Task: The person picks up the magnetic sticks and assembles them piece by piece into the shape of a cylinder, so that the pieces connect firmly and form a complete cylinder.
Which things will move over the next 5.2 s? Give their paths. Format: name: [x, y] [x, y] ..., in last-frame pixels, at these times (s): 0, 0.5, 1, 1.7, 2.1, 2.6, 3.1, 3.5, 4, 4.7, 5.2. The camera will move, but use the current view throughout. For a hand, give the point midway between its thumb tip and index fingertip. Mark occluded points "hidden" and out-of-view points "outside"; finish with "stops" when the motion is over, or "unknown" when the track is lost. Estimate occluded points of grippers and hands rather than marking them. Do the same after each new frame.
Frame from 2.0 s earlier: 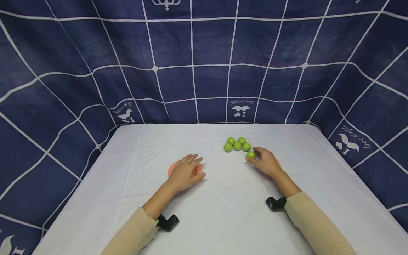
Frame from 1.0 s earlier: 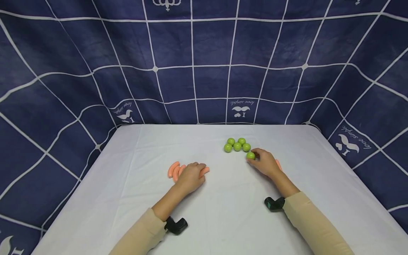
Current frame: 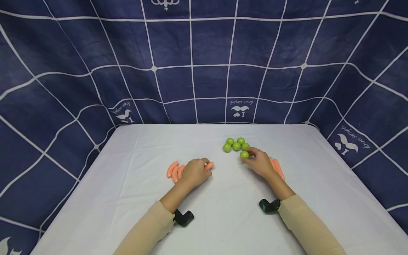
green magnetic ball: [244, 155] [236, 157] [231, 160] [228, 162] [231, 162] stops
curved pink magnetic stick: [207, 167] [209, 163] [213, 162] [216, 163] stops
curved pink magnetic stick: [192, 173] [192, 173] [192, 173] [192, 173] [192, 173] [192, 173] [192, 173] [192, 173] [192, 175] [201, 174] [209, 171]
left hand: [206, 169] [210, 164] [214, 163] [218, 163] [220, 162] [220, 161] [207, 163] [193, 168] [191, 174] [198, 177] [208, 174]
right hand: [243, 155] [233, 158] [228, 161] [225, 163] [228, 164] stops

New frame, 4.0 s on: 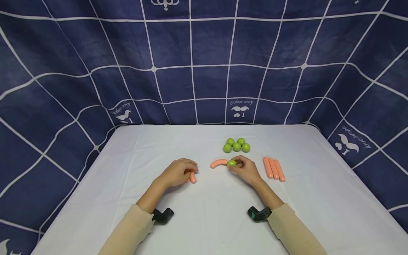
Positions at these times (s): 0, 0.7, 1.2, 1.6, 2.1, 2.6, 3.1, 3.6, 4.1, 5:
green magnetic ball: [231, 164] [231, 164] [232, 164] [232, 163] [232, 163] [232, 163] [232, 163] [232, 164] [231, 164] [222, 161]
curved pink magnetic stick: [193, 176] [201, 175] [210, 172] [218, 174] [226, 177] [229, 176] [229, 176] [228, 176] [229, 177] [231, 167]
left hand: [192, 175] [198, 178] [209, 175] [216, 180] [225, 182] [230, 180] [229, 180] [229, 178] [218, 165] [215, 165]

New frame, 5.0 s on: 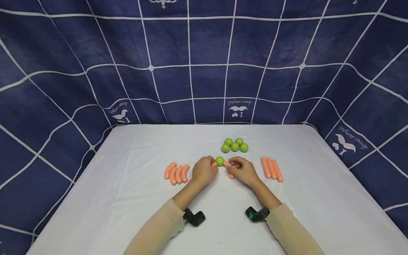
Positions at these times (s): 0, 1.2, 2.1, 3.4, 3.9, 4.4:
green magnetic ball: [220, 161] [214, 170] [212, 174] stops
curved pink magnetic stick: [213, 166] [221, 184] stops
curved pink magnetic stick: [229, 168] [227, 167] [221, 166] stops
left hand: [213, 165] [217, 170] [213, 175] stops
right hand: [226, 165] [227, 169] [227, 168] [245, 148] [245, 149] [248, 150]

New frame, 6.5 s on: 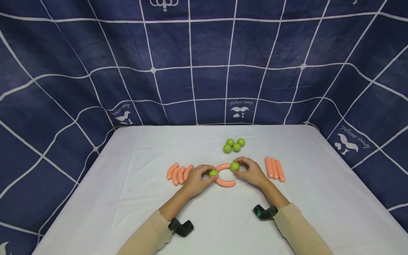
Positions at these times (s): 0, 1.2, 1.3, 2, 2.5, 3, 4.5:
green magnetic ball: [237, 147] [237, 147] [237, 147] [237, 147] [236, 147] [237, 152] [243, 167]
right hand: [232, 168] [232, 165] [232, 164] [240, 151] [235, 147] [235, 152] [241, 169]

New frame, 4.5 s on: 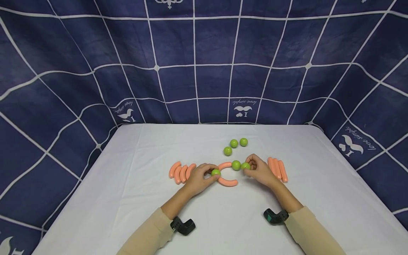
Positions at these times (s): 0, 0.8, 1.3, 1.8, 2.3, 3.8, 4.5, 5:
green magnetic ball: [215, 173] [216, 173] [216, 173] [216, 173] [216, 173] [223, 179] [230, 186] [237, 178]
curved pink magnetic stick: [228, 183] [228, 184] [228, 184] [226, 186] [226, 186] [215, 194] [217, 190] [223, 180]
curved pink magnetic stick: [224, 165] [225, 165] [225, 165] [225, 165] [225, 165] [236, 184] [238, 202] [241, 196]
green magnetic ball: [236, 165] [236, 165] [236, 165] [237, 165] [236, 165] [243, 198] [233, 216] [233, 205]
green magnetic ball: [245, 166] [241, 177] [241, 178] [241, 183] [240, 182] [223, 205] [211, 205] [215, 192]
left hand: [217, 174] [217, 174] [217, 175] [218, 174] [217, 175] [220, 182] [223, 180] [205, 168]
right hand: [243, 169] [239, 180] [238, 181] [239, 178] [241, 173] [235, 177] [223, 189] [230, 182]

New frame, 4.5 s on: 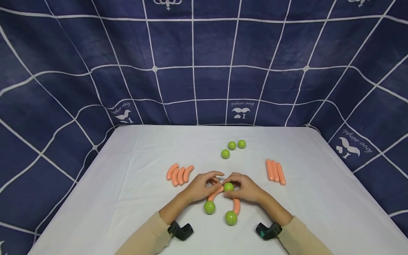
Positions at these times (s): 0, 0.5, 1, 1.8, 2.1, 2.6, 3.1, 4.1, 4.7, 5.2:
green magnetic ball: [228, 188] [235, 180] [241, 174] [246, 172] [243, 173] [240, 175] stops
curved pink magnetic stick: [215, 193] [221, 182] [227, 171] [236, 165] [232, 167] [229, 168] stops
curved pink magnetic stick: [237, 204] [240, 198] [240, 190] [239, 185] [234, 187] [232, 189] [231, 189] [232, 188] stops
green magnetic ball: [231, 218] [231, 207] [229, 194] [227, 184] [221, 185] [219, 187] [218, 188] [219, 187] [221, 191] [222, 191]
green magnetic ball: [209, 208] [213, 194] [217, 178] [223, 167] [219, 168] stops
curved pink magnetic stick: [187, 174] hidden hidden [200, 180] [203, 180] [205, 182] [205, 181] [207, 179] [211, 181] [213, 182]
left hand: [221, 182] [203, 170] [193, 170] [198, 166] [203, 173] [208, 176] [204, 172] [205, 177] [209, 178] [211, 179]
right hand: [221, 192] [228, 184] [236, 176] [242, 174] [237, 176] [234, 178] stops

